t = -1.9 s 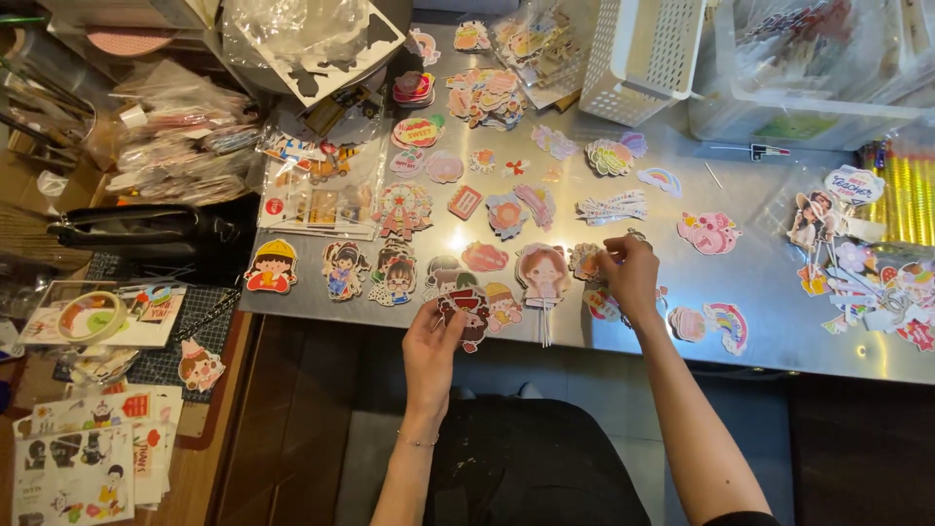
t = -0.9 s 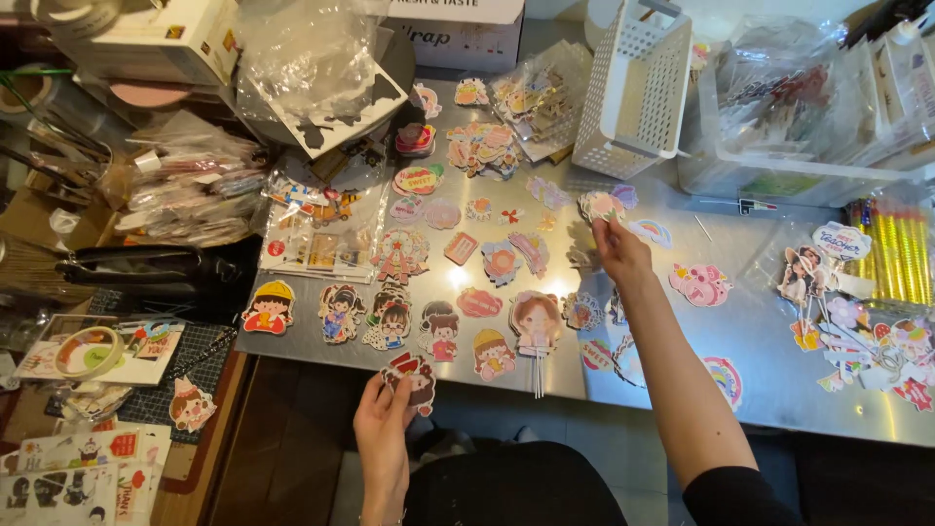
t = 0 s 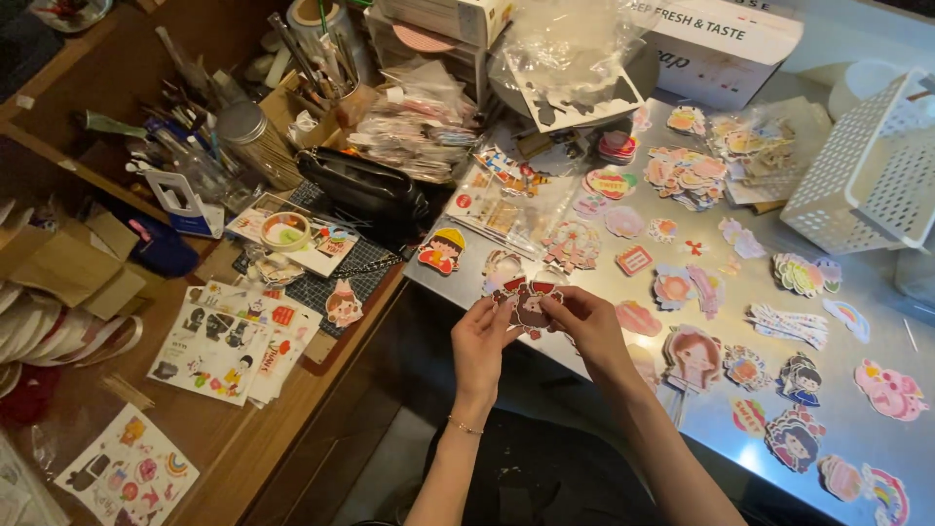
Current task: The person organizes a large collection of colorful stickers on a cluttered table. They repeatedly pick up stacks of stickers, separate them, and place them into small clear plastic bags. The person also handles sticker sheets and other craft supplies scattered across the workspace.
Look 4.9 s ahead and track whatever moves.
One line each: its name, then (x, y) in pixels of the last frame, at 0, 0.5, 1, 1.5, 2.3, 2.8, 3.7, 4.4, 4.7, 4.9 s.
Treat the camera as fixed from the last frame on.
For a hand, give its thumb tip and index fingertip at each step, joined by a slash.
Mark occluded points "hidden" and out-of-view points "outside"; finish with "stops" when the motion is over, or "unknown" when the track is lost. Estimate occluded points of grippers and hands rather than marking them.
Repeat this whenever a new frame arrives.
girl in red dress sticker: (533, 307) (608, 335) (789, 484) (846, 455) (806, 431) (805, 429) (783, 431) (797, 440) stops
peach sticker with green leaves: hidden (542, 299) (792, 259) (807, 266) stops
left hand: (513, 303)/(511, 294) (540, 305)/(542, 301) (786, 259)/(786, 251) (848, 444)/(850, 427) unknown
right hand: (543, 300)/(544, 297) (619, 331)/(617, 328) (829, 490)/(826, 478) (875, 444)/(884, 423) (835, 443)/(851, 437) (809, 455)/(852, 429) (799, 477)/(812, 465) (928, 513)/(926, 503) outside outside

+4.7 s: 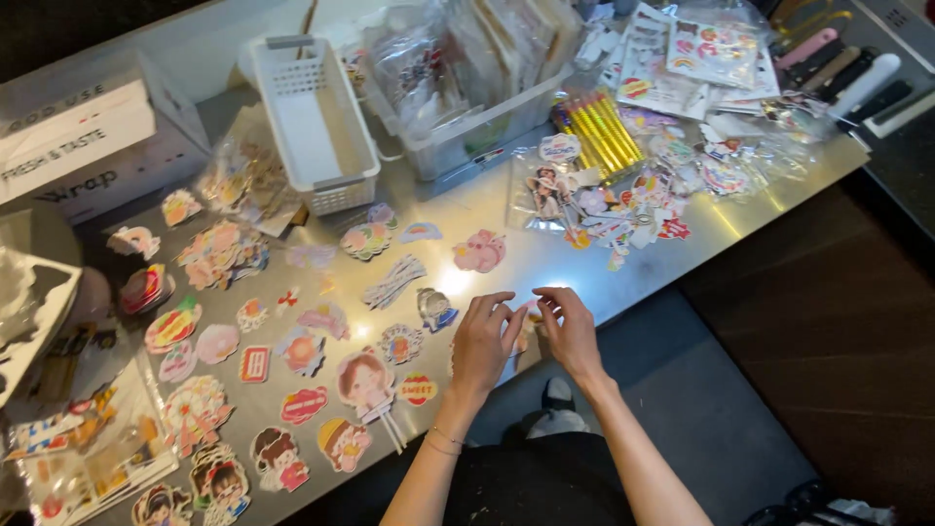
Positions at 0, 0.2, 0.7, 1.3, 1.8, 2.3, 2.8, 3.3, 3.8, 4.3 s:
small clear plastic bag: (245, 172) (245, 172) (245, 172) (245, 172) (245, 172) (262, 164) (175, 127) (309, 383) outside outside
bunch of assorted stickers: hidden hidden hidden hidden (214, 166) (257, 165) (168, 134) (315, 401) outside outside
left hand: (524, 310)/(512, 319) (577, 263)/(573, 252) (695, 153)/(690, 153) (395, 200)/(370, 192) (210, 259)/(201, 252) (280, 191)/(243, 168) (173, 133)/(161, 131) (292, 418)/(271, 423) outside outside
right hand: (539, 302)/(535, 296) (626, 246)/(613, 264) (744, 160)/(743, 149) (598, 122)/(581, 132) (345, 238)/(332, 239) (302, 238)/(298, 237) (322, 218)/(313, 209) (337, 352)/(324, 349) outside outside

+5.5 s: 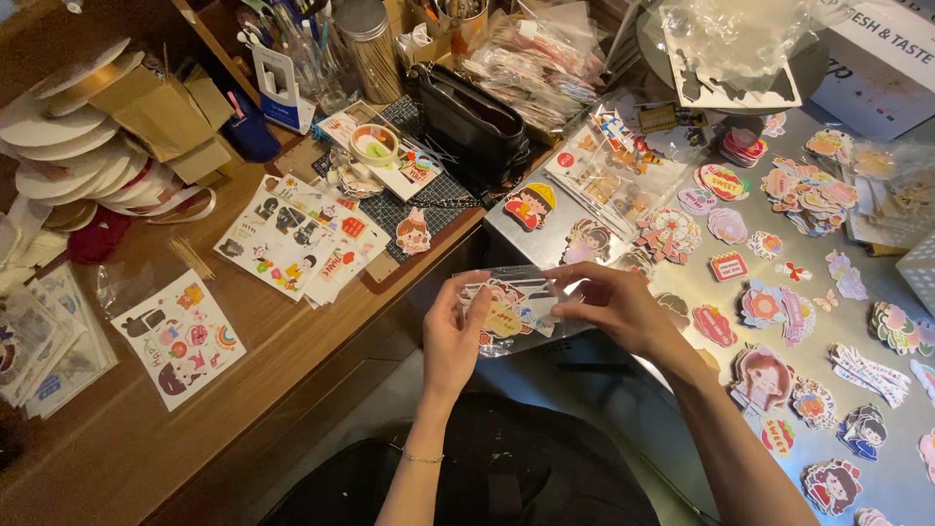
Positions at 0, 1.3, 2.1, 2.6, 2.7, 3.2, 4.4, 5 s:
small clear plastic bag: (520, 308) (455, 275) (440, 272) (371, 293) (354, 289) (341, 254) outside (614, 185)
bunch of assorted stickers: (510, 310) (422, 274) (466, 262) (504, 241) (499, 252) (496, 258) (742, 328) (831, 152)
left hand: (488, 293)/(487, 276) (412, 263)/(410, 251) (387, 267)/(394, 261) (343, 308)/(343, 301) (344, 315)/(343, 309) (320, 284)/(325, 277) outside (833, 21)/(836, 13)
right hand: (552, 313)/(546, 278) (449, 272)/(448, 257) (483, 253)/(483, 252) (523, 237)/(516, 234) (519, 244)/(512, 240) (515, 249)/(508, 244) (721, 355)/(748, 330) (824, 162)/(807, 162)

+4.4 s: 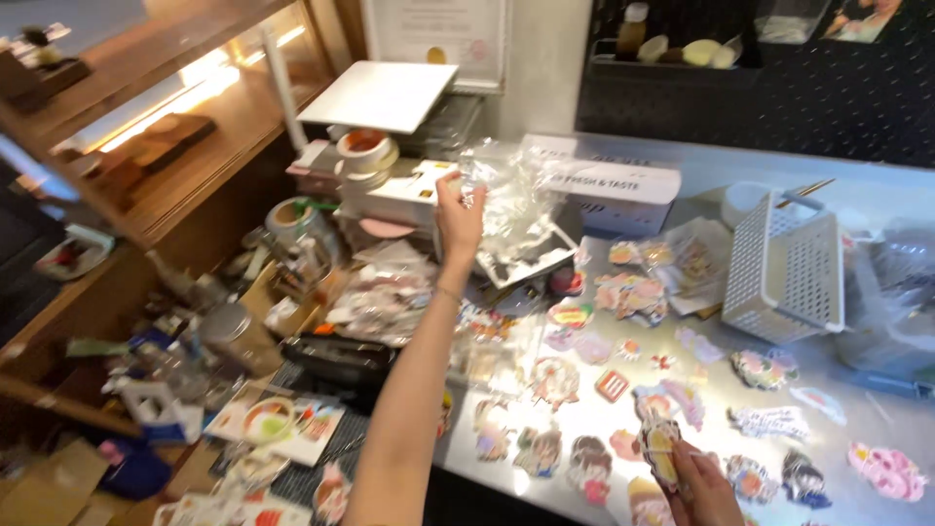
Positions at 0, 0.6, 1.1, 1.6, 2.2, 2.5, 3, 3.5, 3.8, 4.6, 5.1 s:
small clear plastic bag: (482, 175) (493, 347) stops
bunch of assorted stickers: (660, 441) (610, 303) (500, 373) (497, 390) (568, 420) (542, 431) (397, 494) (348, 455) (346, 445) (386, 411) (402, 394)
left hand: (480, 190)/(463, 177) (556, 219)/(556, 214) (491, 355)/(488, 351) (448, 382)/(451, 370) (558, 403)/(555, 398) (532, 420)/(528, 416) (382, 489)/(382, 481) (329, 446)/(329, 436) (325, 433)/(329, 423) (336, 391)/(339, 394) (387, 391)/(409, 380)
right hand: (665, 472)/(668, 437) (618, 294)/(610, 296) (505, 368)/(503, 374) (491, 404)/(484, 387) (569, 433)/(568, 433) (545, 438)/(539, 444) (403, 483)/(394, 497) (352, 441)/(343, 450) (348, 434)/(342, 440) (391, 405)/(389, 406) (419, 393)/(427, 383)

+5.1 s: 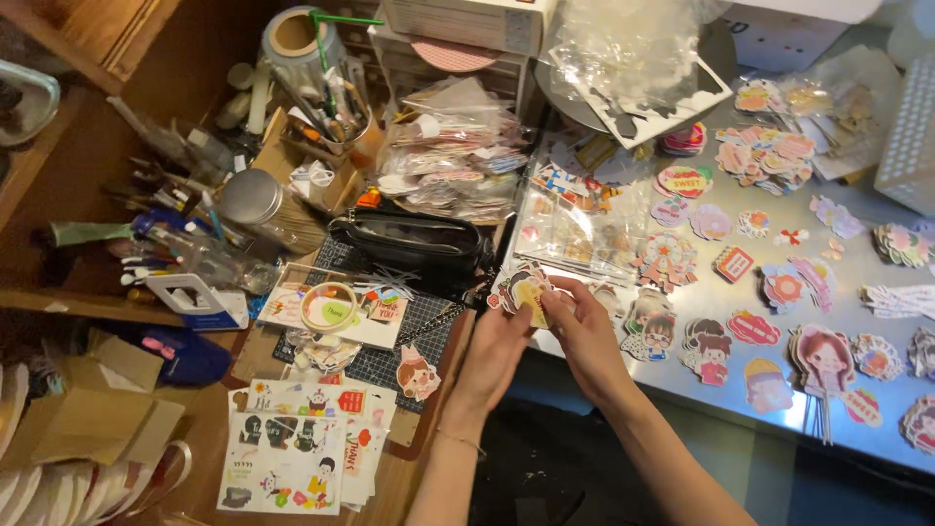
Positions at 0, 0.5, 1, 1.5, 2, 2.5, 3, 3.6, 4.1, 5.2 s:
bunch of assorted stickers: (523, 294) (715, 329) (907, 369) (798, 320) (740, 233) (685, 240) (733, 236) (677, 232) (676, 232) (899, 322)
yellow shell sticker: hidden hidden (934, 383) (864, 335) (792, 244) (781, 136) (818, 131) (818, 131) hidden hidden
pink shell sticker: hidden hidden hidden hidden hidden hidden (773, 235) (828, 179) (766, 140) (817, 150)
black-haired girl sticker: hidden hidden hidden (796, 315) (726, 228) (673, 234) (702, 236) (665, 227) (664, 225) (887, 309)
left hand: (513, 294)/(530, 277) (716, 315)/(724, 305) (899, 365)/(889, 356) (827, 334)/(803, 315) (744, 238)/(731, 255) (686, 253)/(671, 253) (710, 252)/(701, 251) (686, 241)/(666, 237) (683, 244)/(664, 239) (922, 320)/(890, 299)
right hand: (544, 292)/(543, 276) (818, 333)/(798, 301) outside (876, 327)/(861, 313) (803, 235)/(793, 228) (790, 128)/(802, 111) (796, 219)/(785, 214) (839, 167)/(827, 161) (775, 134)/(778, 130) outside

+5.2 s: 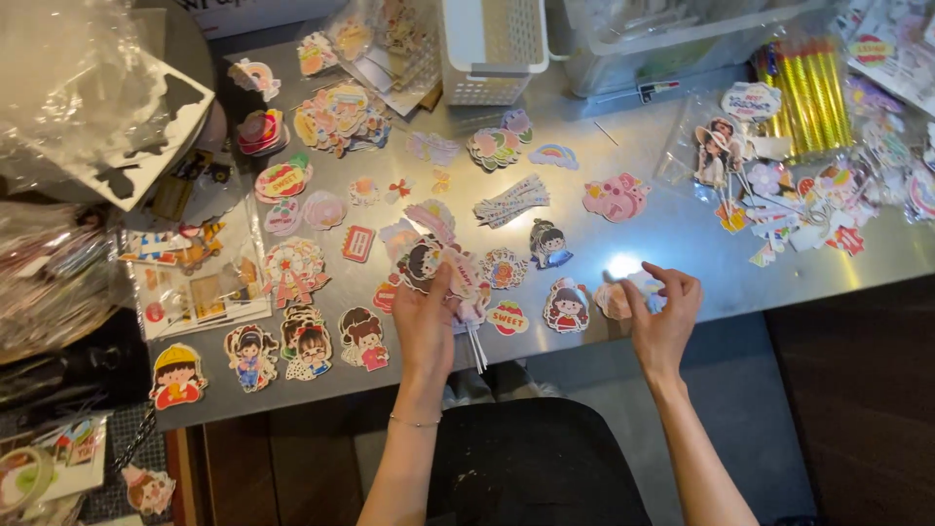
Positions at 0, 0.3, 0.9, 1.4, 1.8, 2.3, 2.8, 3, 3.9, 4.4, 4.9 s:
bunch of assorted stickers: (438, 270) (430, 269) (286, 264) (307, 243) (329, 233) (413, 278) (314, 283) (294, 268) (459, 311) (484, 319) (465, 324)
small pale pink sticker: hidden (465, 261) (357, 123) (339, 118) (339, 118) (339, 118) hidden hidden hidden hidden hidden
small pastel flower sticker: hidden hidden hidden hidden (382, 224) (458, 256) (329, 109) (330, 111) (329, 120) stops
black-haired girl sticker: (422, 264) (419, 268) (266, 263) (288, 241) (319, 231) (400, 277) (299, 283) (281, 265) (489, 308) (541, 243) (524, 249)
left hand: (446, 263)/(432, 248) (447, 263)/(431, 254) (290, 272)/(289, 267) (309, 257)/(310, 251) (345, 231)/(343, 226) (416, 268)/(413, 265) (319, 288)/(319, 279) (302, 273)/(305, 263) (476, 302)/(470, 303) (468, 307)/(479, 305) (463, 303)/(461, 312)
right hand: (621, 282)/(639, 267) (465, 276)/(476, 248) (344, 123)/(360, 106) (289, 124)/(300, 120) (370, 240)/(382, 225) (454, 263)/(459, 254) (333, 119)/(330, 98) (328, 108)/(321, 92) (494, 297)/(498, 288) (547, 246)/(561, 235) (469, 310)/(476, 296)

